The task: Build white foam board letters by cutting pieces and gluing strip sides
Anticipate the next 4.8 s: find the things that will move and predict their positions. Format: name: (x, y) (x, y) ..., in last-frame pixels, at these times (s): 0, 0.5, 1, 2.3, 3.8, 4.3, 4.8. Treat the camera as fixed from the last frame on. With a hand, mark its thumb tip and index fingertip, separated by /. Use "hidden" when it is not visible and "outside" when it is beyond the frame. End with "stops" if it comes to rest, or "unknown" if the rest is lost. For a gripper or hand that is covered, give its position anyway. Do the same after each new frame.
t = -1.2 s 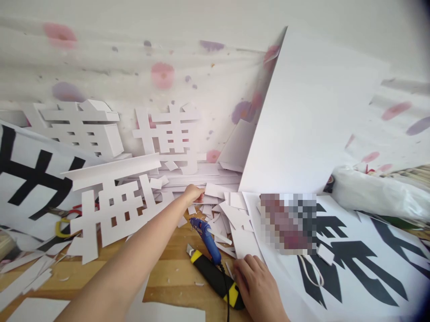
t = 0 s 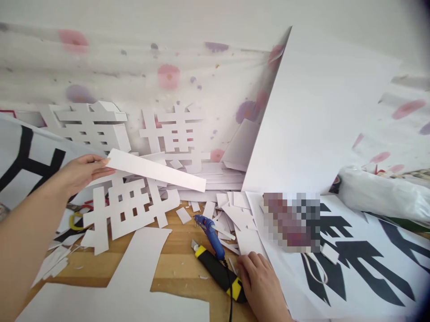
short white foam strip: (157, 171) (139, 191) (151, 193) (207, 187) (220, 193) stops
left hand: (112, 160)/(108, 162) (61, 178)/(60, 181) (89, 194)/(86, 197) (161, 182)/(159, 188) (177, 178)/(174, 168) (178, 171)/(173, 158) (155, 165)/(156, 154)
right hand: (242, 263)/(238, 267) (243, 264)/(238, 269) (247, 257)/(246, 263) (246, 233)/(244, 228) (212, 177)/(213, 171) (214, 179)/(215, 175) unknown

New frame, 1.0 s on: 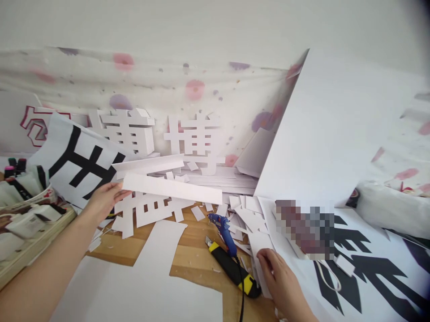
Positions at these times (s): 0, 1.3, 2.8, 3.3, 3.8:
short white foam strip: (173, 188) (222, 187) (233, 195) stops
left hand: (124, 183)/(122, 186) (183, 178)/(180, 184) (194, 178)/(192, 168) (195, 172)/(190, 159) (176, 164)/(177, 154)
right hand: (260, 254)/(258, 261) (260, 232)/(257, 228) (226, 179)/(227, 174) (228, 182)/(229, 178) unknown

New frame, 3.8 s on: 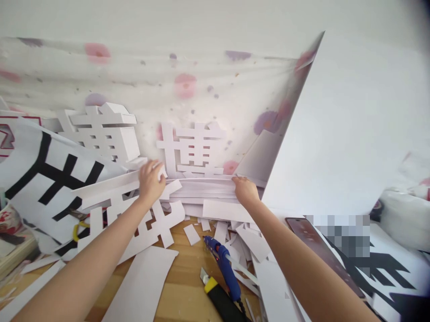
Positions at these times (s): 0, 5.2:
white foam character with strip side: (124, 210) (118, 186)
left hand: (165, 176)/(167, 164) (129, 154)/(123, 150)

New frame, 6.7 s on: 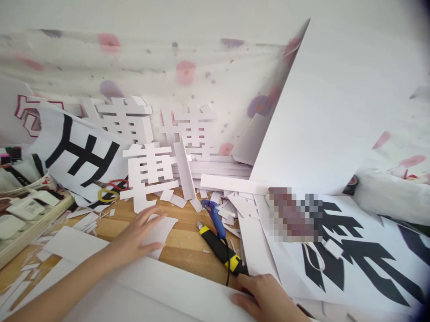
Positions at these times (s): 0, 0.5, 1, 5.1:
white foam character with strip side: (155, 172) (155, 172) (155, 172) (178, 131)
long white foam strip: (155, 277) (152, 285) (138, 287) hidden
blue hot glue gun: (215, 216) (215, 216) (215, 216) (271, 219)
left hand: (159, 240)/(166, 215) (153, 277)/(161, 242) outside/(143, 290) (159, 137)/(157, 140)
right hand: (236, 293)/(240, 302) (240, 308)/(237, 311) outside/(217, 289) (268, 228)/(270, 229)

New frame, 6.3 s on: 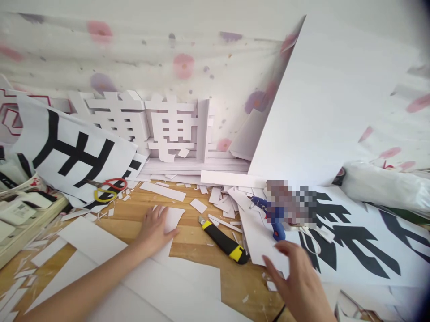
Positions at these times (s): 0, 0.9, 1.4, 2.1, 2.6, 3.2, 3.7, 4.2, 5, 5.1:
large notched white foam board offcut: (161, 273) (162, 260) (164, 263) (175, 252) (168, 248) (168, 248) (162, 267) (175, 256) (169, 259) (173, 254)
long white foam strip: (144, 279) (144, 279) (144, 279) (144, 279) (148, 277) (154, 290) (176, 271) (190, 253) (193, 249) (199, 242)
black and yellow utility knife: (224, 241) (218, 237) (232, 223) (235, 235) stops
left hand: (176, 228)/(166, 209) (181, 206)/(178, 190) (183, 209)/(184, 190) (180, 203)/(181, 192) (63, 231)/(65, 219) (63, 234)/(62, 226) (137, 267)/(130, 230) (152, 251)/(141, 219) (136, 223)/(135, 210) (146, 223)/(146, 210)
right hand: (267, 256)/(274, 246) (229, 252)/(220, 236) (238, 234)/(233, 223) (213, 299)/(208, 257) outside/(198, 295) outside/(214, 301) outside/(215, 284) (240, 314)/(222, 270) (240, 301)/(225, 262) (242, 295)/(227, 258)

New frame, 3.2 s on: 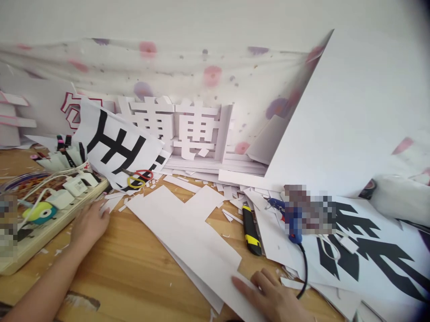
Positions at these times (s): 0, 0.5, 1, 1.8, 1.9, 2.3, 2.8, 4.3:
large notched white foam board offcut: (191, 233) (188, 240) (199, 233) (199, 230) (201, 228) (201, 223) (201, 223) (204, 220)
long white foam strip: (188, 249) (201, 243) (214, 231) (216, 228) (222, 224) (217, 222) (196, 240) (196, 239)
left hand: (109, 206)/(106, 200) (162, 242)/(158, 211) (175, 232)/(166, 204) (163, 206)/(162, 196) (170, 208)/(170, 197) (142, 197)/(143, 191) (150, 200)/(150, 192) (178, 226)/(173, 204)
right hand: (247, 317)/(231, 277) (254, 312)/(230, 268) (253, 297)/(238, 257) (254, 286)/(241, 251) (256, 282)/(243, 247) (257, 283)/(244, 248) (245, 302)/(227, 267) (226, 290)/(220, 260)

